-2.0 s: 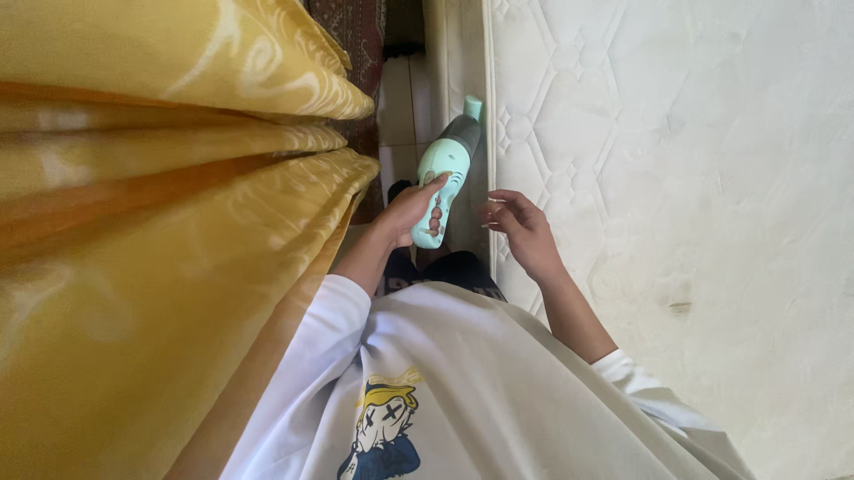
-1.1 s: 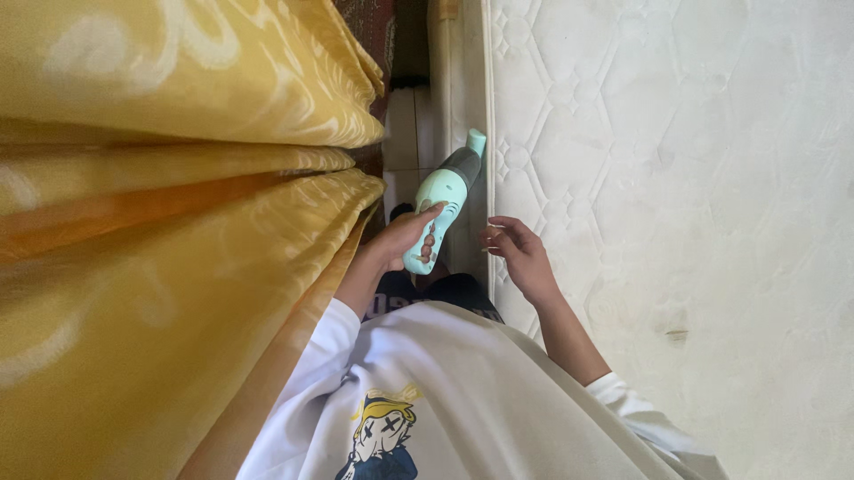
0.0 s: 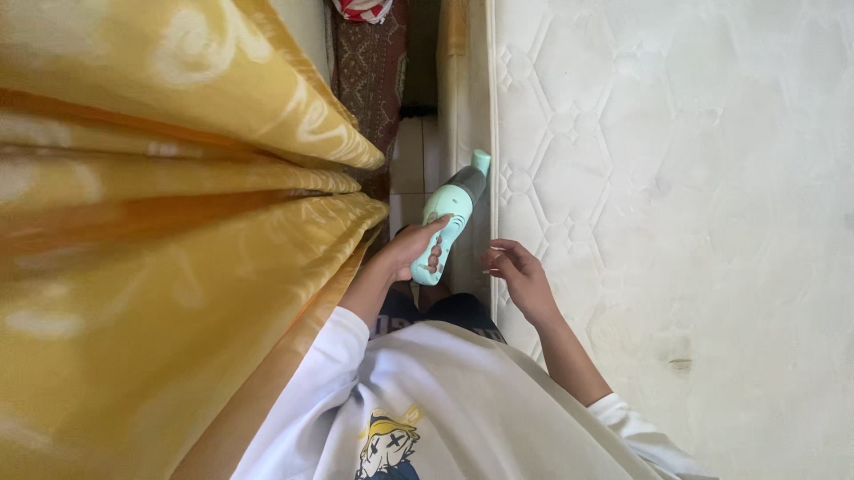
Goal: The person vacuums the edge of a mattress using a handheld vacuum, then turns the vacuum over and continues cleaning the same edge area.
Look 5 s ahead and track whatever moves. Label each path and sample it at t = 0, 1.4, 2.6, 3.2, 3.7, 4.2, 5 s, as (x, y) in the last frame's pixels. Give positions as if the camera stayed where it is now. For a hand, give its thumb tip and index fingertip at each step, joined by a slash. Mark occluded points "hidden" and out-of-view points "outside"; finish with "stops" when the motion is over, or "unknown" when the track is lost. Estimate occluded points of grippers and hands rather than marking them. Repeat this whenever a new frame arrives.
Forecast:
mint green handheld vacuum: (450, 212) (452, 211) (449, 193) (450, 188) (447, 186) (449, 184) (451, 180)
left hand: (448, 217)/(436, 239) (452, 215)/(443, 239) (450, 197)/(441, 220) (447, 193)/(437, 217) (445, 188)/(434, 211) (447, 184)/(437, 207) (448, 182)/(439, 204)
right hand: (498, 254)/(490, 244) (498, 245)/(490, 234) (494, 244)/(489, 236) (485, 246)/(482, 238) (500, 239)/(492, 229) (504, 227)/(498, 219) (516, 199)/(506, 194)

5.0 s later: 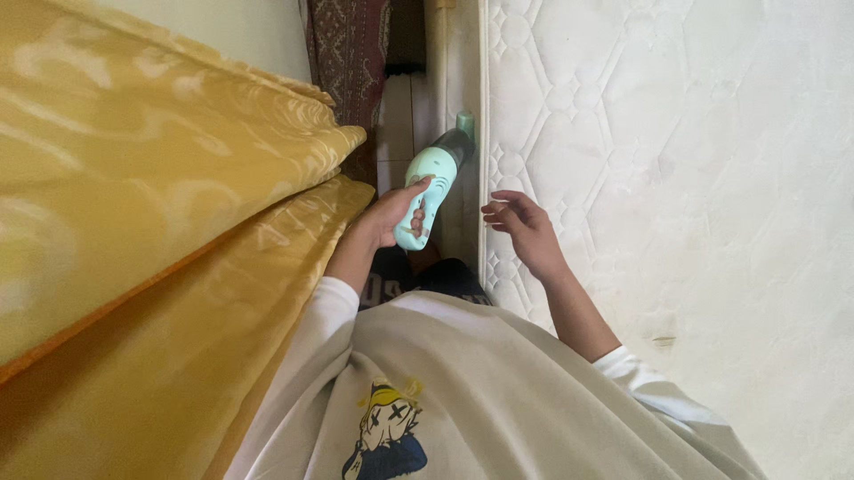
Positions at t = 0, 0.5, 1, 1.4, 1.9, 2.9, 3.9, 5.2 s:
mint green handheld vacuum: (432, 176) (431, 171) (429, 164) (432, 157) (435, 160) (427, 156) (430, 153) (436, 147)
left hand: (429, 178)/(420, 203) (426, 173)/(418, 198) (422, 166)/(417, 190) (430, 157)/(422, 180) (434, 159)/(426, 184) (425, 162)/(419, 174) (420, 184)/(419, 177) (430, 180)/(430, 178)

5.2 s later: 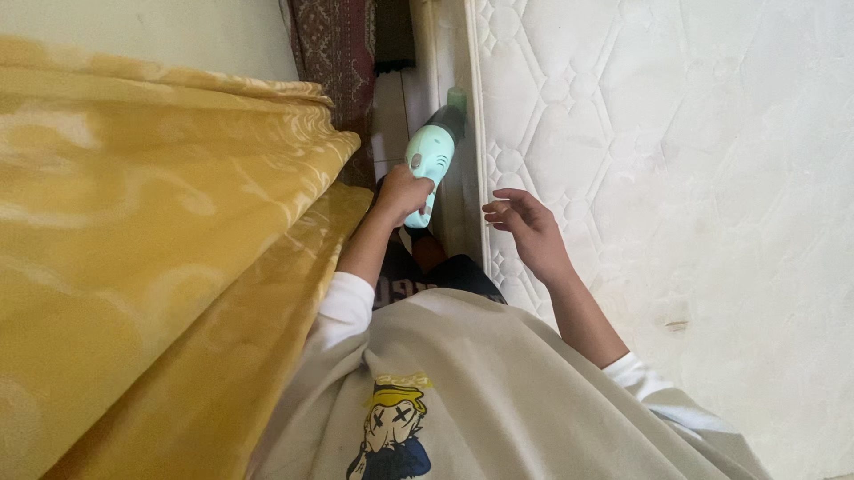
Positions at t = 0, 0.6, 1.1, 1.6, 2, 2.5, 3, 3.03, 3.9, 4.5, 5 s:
mint green handheld vacuum: (431, 153) (437, 150) (439, 153) (435, 158) (434, 152) (434, 157) (442, 156) (442, 157) (446, 153) (443, 141) (440, 136)
left hand: (427, 188)/(426, 185) (436, 182)/(436, 182) (435, 188)/(432, 184) (431, 197)/(432, 193) (433, 191)/(432, 189) (434, 195)/(434, 195) (448, 193)/(448, 191) (448, 195)/(447, 192) (454, 191)/(453, 192) (448, 179)/(447, 177) (445, 174)/(444, 175)

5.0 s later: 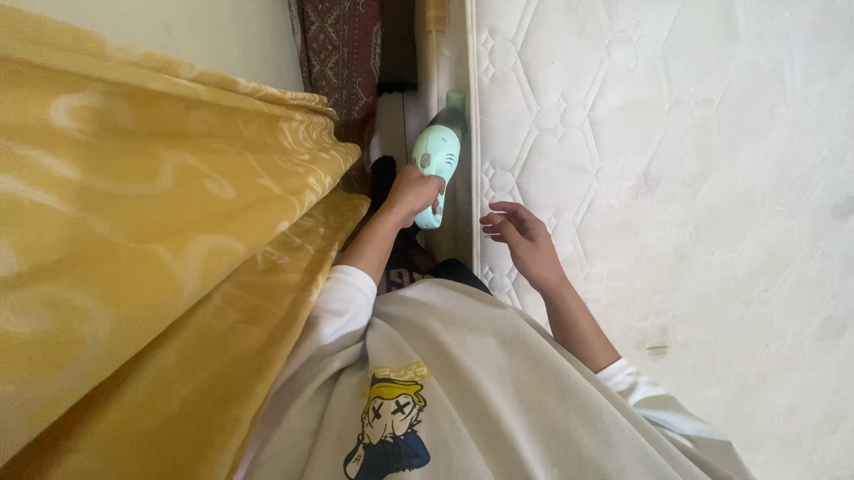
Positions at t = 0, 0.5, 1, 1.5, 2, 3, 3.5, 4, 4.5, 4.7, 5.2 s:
mint green handheld vacuum: (436, 153) (435, 146) (435, 142) (433, 140) (429, 137) (428, 130) stops
left hand: (439, 189)/(438, 191) (437, 182)/(434, 184) (436, 177)/(432, 176) (436, 172)/(431, 172) (430, 166)/(428, 171) (428, 162)/(427, 165) (430, 154)/(429, 158) (425, 156)/(424, 159) (427, 162)/(425, 165) stops
right hand: (498, 218)/(490, 208) (503, 211)/(495, 202) (506, 203)/(497, 195) (508, 199)/(500, 191) (508, 192)/(500, 184) (501, 192)/(494, 185) (494, 190)/(488, 181) (495, 182)/(488, 173) (490, 190)/(483, 182) (499, 180)/(490, 170) (498, 168)/(491, 160)

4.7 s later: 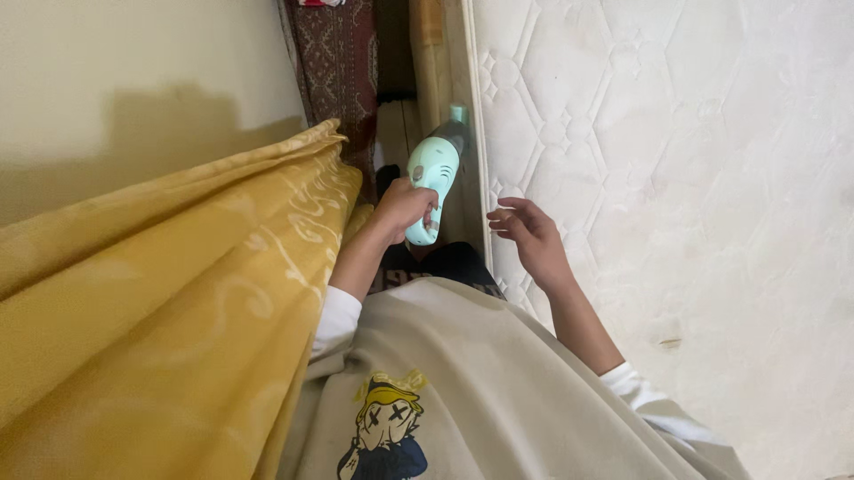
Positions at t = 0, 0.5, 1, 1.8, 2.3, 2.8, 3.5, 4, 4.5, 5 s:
mint green handheld vacuum: (435, 167) (434, 166) (438, 170) (439, 169) (438, 167) (437, 155) (435, 147) stops
left hand: (434, 202)/(432, 206) (434, 202)/(431, 204) (441, 207)/(439, 212) (442, 205)/(441, 208) (444, 204)/(443, 207) (444, 188)/(443, 194) (440, 183)/(439, 188) (440, 180)/(438, 185) (440, 179)/(439, 183) (444, 176)/(441, 178)
right hand: (509, 215)/(498, 202) (508, 205)/(499, 193) (510, 208)/(500, 196) (506, 205)/(496, 194) (503, 204)/(492, 193) (503, 197)/(492, 186) (506, 188)/(496, 179) (518, 185)/(507, 174) stops

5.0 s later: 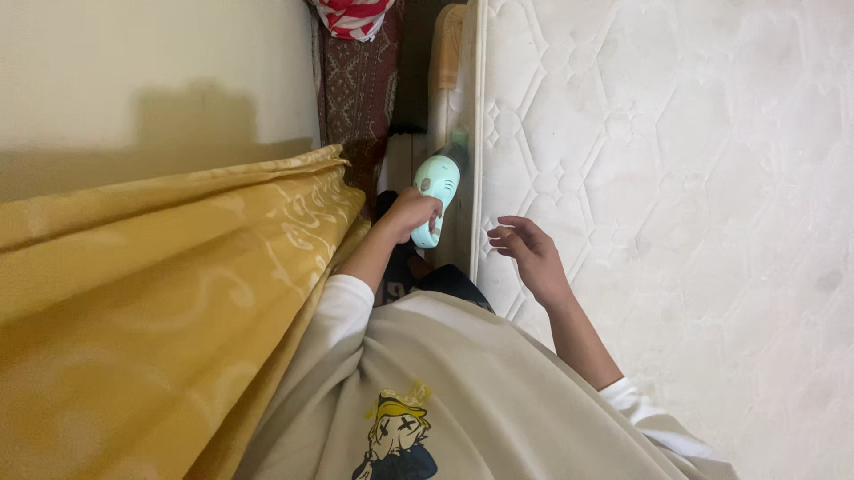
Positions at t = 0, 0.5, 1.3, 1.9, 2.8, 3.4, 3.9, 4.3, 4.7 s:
mint green handheld vacuum: (438, 181) (437, 182) (434, 180) (434, 182) (432, 169) (428, 161) (426, 156) (427, 150) (425, 147)
left hand: (440, 211)/(438, 213) (437, 212)/(434, 215) (431, 209)/(429, 210) (432, 210)/(430, 212) (432, 201)/(430, 203) (423, 192)/(422, 192) (421, 186)/(421, 177) (424, 179)/(422, 178) (424, 176)/(422, 179)
right hand: (506, 232)/(498, 221) (503, 230)/(495, 219) (501, 226)/(493, 217) (502, 217)/(494, 208) (490, 212)/(485, 205) (496, 207)/(490, 198) (496, 203)/(490, 193) (496, 201)/(488, 192) (484, 198)/(479, 192)

